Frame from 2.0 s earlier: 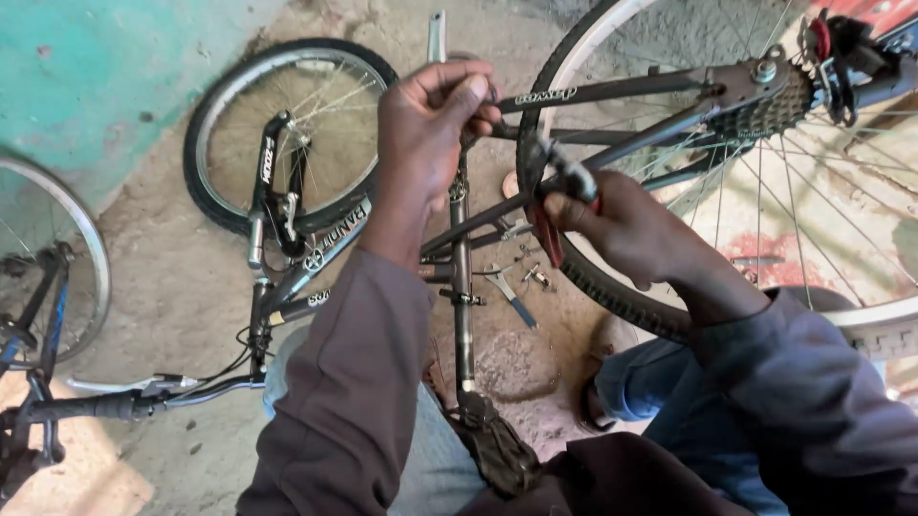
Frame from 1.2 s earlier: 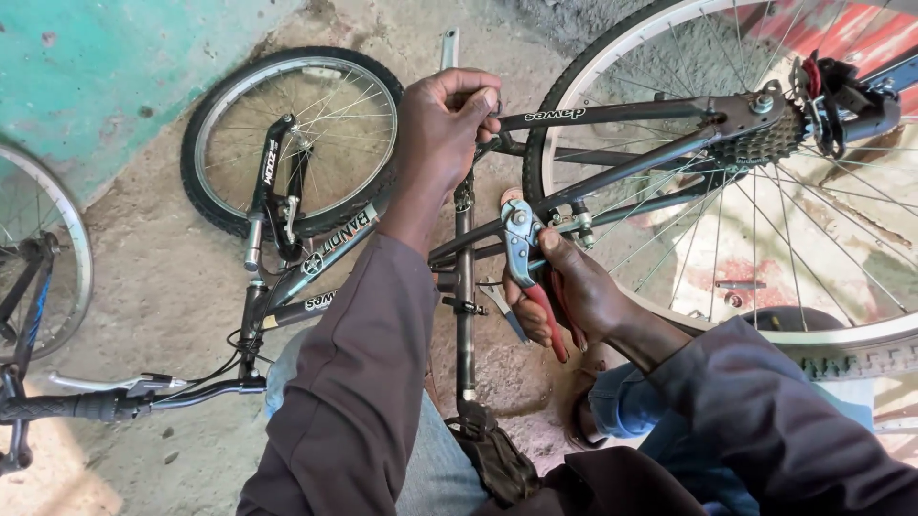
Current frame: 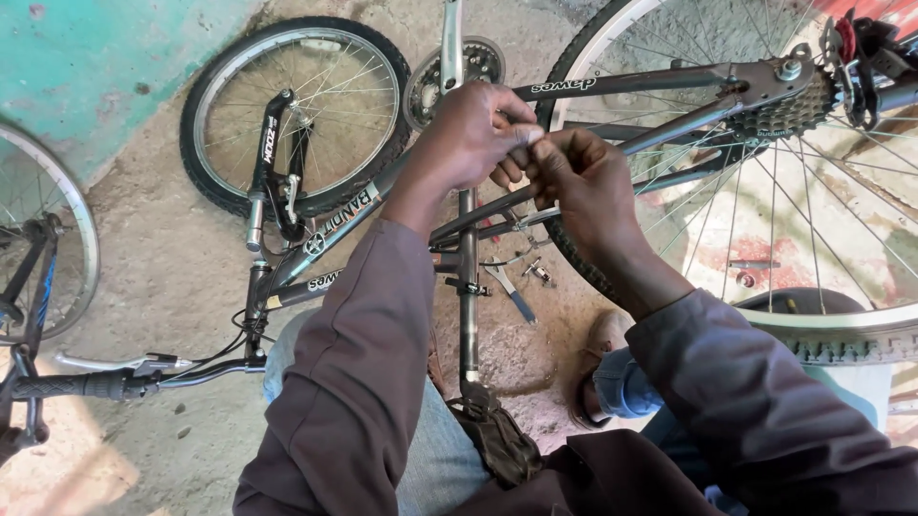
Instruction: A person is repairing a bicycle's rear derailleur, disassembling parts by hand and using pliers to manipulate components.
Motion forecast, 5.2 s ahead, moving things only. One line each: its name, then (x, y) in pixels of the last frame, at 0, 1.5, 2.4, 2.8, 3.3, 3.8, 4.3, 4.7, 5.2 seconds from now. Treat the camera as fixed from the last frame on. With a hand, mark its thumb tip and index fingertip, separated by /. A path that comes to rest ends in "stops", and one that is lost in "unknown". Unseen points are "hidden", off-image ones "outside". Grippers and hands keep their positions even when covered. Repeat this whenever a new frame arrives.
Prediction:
left hand: (532, 139)/(531, 130) (470, 142)/(482, 130) (545, 73)/(566, 58) (572, 87)/(578, 58) (549, 82)/(553, 71) (559, 86)/(557, 69) (566, 78)/(559, 63) (560, 75)/(555, 58) (574, 82)/(568, 43)
right hand: (541, 147)/(535, 157) (498, 256)/(501, 260) (587, 45)/(568, 95) (592, 61)/(565, 101) (607, 66)/(589, 60) (606, 62)/(606, 48) (596, 77)/(603, 58) (600, 75)/(600, 60) (606, 69)/(601, 56)

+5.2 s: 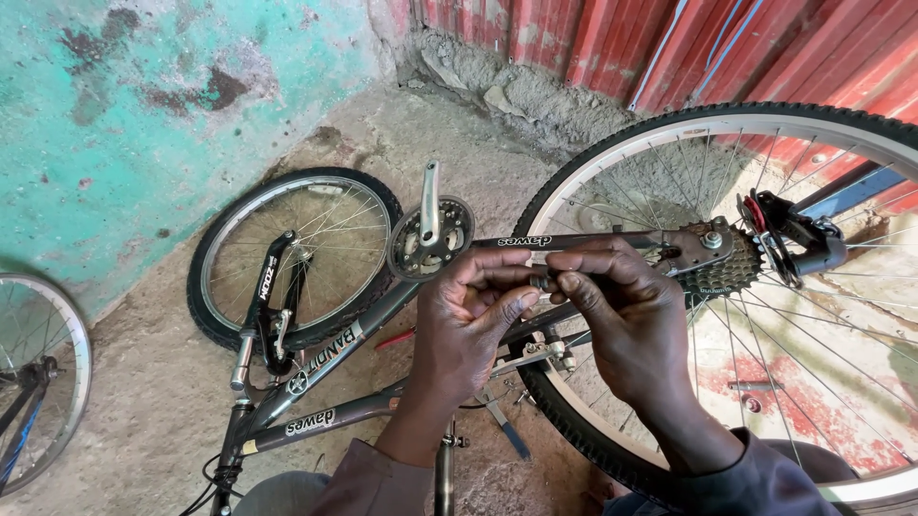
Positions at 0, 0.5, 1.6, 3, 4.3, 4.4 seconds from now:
small dark bolt: (544, 282) (545, 285) (562, 270) (545, 280) (547, 291) (547, 290)
left hand: (533, 289)/(525, 253) (532, 299)/(535, 264) (518, 284)/(528, 281) (531, 283)/(532, 254) (538, 298)/(536, 297) (538, 299)/(535, 295)
right hand: (563, 274)/(557, 263) (563, 276)/(565, 258) (565, 283)/(559, 268) (546, 298)/(548, 277) (551, 306)/(557, 304) (549, 307)/(555, 301)

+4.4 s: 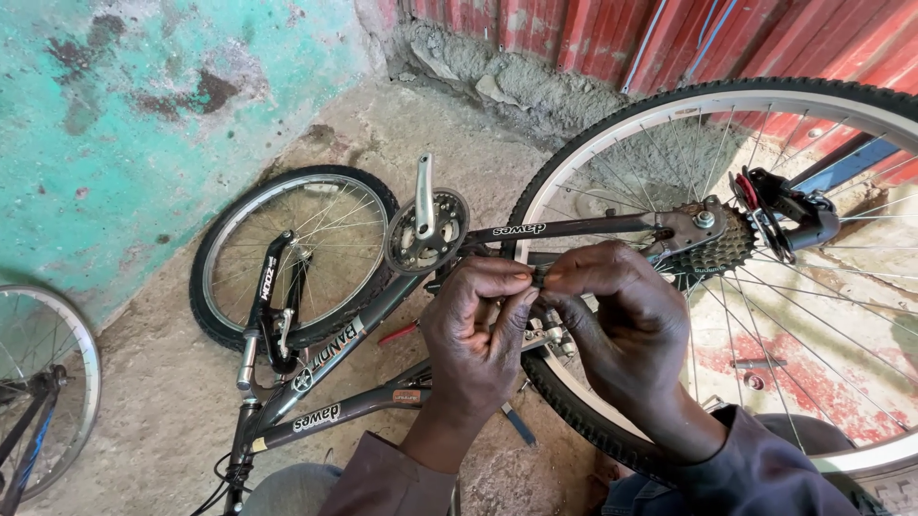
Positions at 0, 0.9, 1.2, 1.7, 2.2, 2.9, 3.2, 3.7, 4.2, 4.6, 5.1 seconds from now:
rear derailleur: (785, 211) (785, 211) (785, 211) (790, 215) (771, 215) (486, 261) (489, 305) (514, 317) (524, 305) (532, 310) (522, 314)
small dark bolt: (538, 278) (554, 276) (551, 268) hidden hidden hidden hidden (581, 256) (568, 253) (561, 257) (555, 270)
left hand: (529, 287)/(526, 283) (545, 287)/(539, 280) (547, 292)/(541, 273) (576, 312)/(577, 299) (606, 321)/(607, 314) (462, 262)/(476, 233) (434, 281)/(485, 234) (476, 312)/(517, 262) (518, 331)/(526, 251) (528, 338)/(534, 264) (548, 345)/(528, 275)
right hand: (541, 295)/(546, 288) (559, 291)/(576, 274) (563, 286)/(560, 265) (855, 182)/(839, 179) (778, 210)/(814, 243) (499, 327)/(520, 254) (580, 273)/(552, 246) (588, 260)/(584, 240) (583, 271)/(598, 257) (564, 281)/(578, 264) (555, 282)/(567, 274)

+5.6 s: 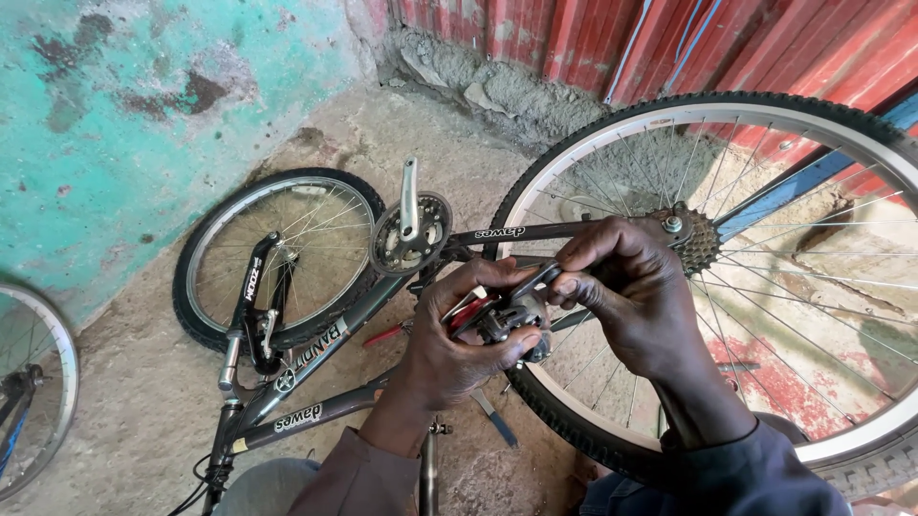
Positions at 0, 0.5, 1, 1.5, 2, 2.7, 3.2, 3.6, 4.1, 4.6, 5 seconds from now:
rear derailleur: (505, 312) (502, 336) (501, 350) (517, 312) (528, 314) (518, 339) (523, 332) (517, 327) (500, 319) (473, 289) (477, 280)
small dark bolt: hidden hidden hidden hidden (509, 288) (519, 325) (515, 314) (512, 305) (509, 296) hidden hidden
left hand: (536, 335)/(525, 277) (536, 371)/(532, 312) (528, 386)/(527, 333) (525, 326)/(521, 295) (510, 302)/(494, 296) (532, 349)/(501, 335) (535, 326)/(539, 300) (540, 320)/(545, 306) (518, 321)/(503, 265) (418, 248)/(428, 252) (412, 260)/(444, 251)
right hand: (557, 278)/(564, 268) (559, 316)/(566, 298) (568, 335)/(589, 312) (543, 298)/(549, 282) (508, 328)/(513, 268) (500, 363)/(513, 293) (513, 342)/(511, 282) (504, 345)/(508, 309) (486, 354)/(497, 313) (554, 272)/(549, 234) (516, 303)/(524, 242)

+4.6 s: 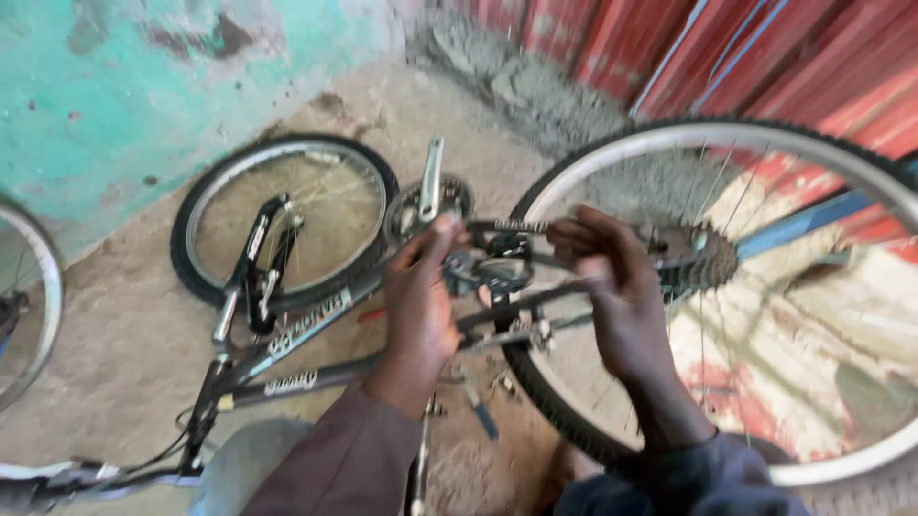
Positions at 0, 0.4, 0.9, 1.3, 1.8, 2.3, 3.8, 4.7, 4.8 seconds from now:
rear derailleur: (491, 265) (496, 256) (501, 262) (495, 247) (500, 287) (501, 295) (499, 295) stops
small dark bolt: hidden hidden hidden hidden (542, 240) (557, 264) hidden (543, 262) (545, 261)
left hand: (442, 218)/(450, 224) (433, 230)/(464, 225) (423, 228)/(472, 215) (442, 236)/(470, 205) (454, 231)/(495, 227) (471, 237)/(500, 237) (461, 244)/(482, 245) (448, 239)/(475, 239) (448, 239)/(475, 237)
right hand: (582, 252)/(577, 217) (538, 280)/(547, 224) (558, 258)/(533, 239) (554, 266)/(531, 281) (566, 265)/(552, 240) (555, 279)/(546, 264) (477, 368)/(521, 237) (521, 319)/(533, 243) (535, 292)/(530, 258)

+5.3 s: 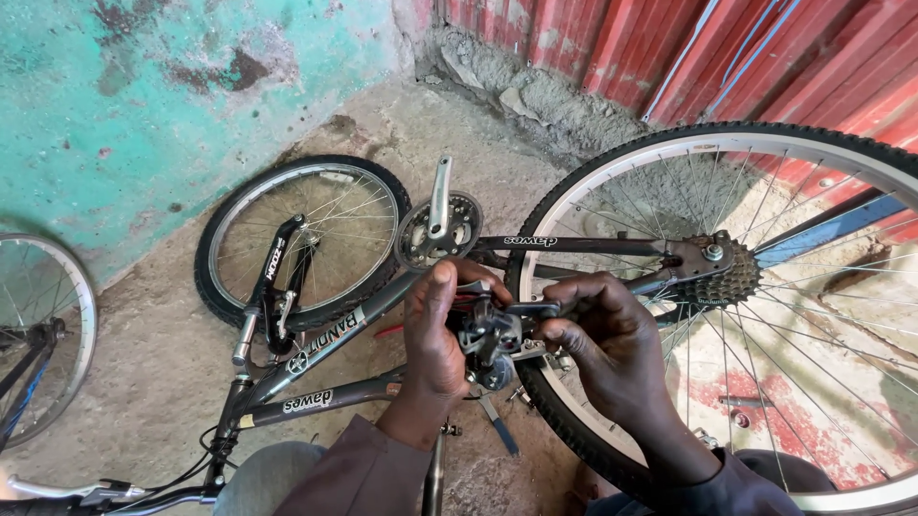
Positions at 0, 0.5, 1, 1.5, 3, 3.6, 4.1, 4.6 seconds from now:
rear derailleur: (491, 333) (495, 339) (497, 331) (504, 356) (534, 336) (540, 341) (543, 339) (537, 280)
small dark bolt: hidden hidden hidden hidden hidden (564, 352) (567, 356) (573, 321)
left hand: (443, 269)/(485, 285) (475, 284)/(495, 310) (466, 250)/(499, 281) (492, 267)/(514, 311) (560, 366)/(556, 340) (558, 375)/(555, 354) (562, 380)/(554, 355) (561, 327)/(559, 318)
right hand: (546, 332)/(551, 295) (547, 341)/(550, 315) (553, 328)/(548, 302) (528, 375)/(525, 338) (561, 363)/(577, 339) (565, 381)/(590, 362) (570, 380)/(592, 369) (563, 354)/(600, 324)

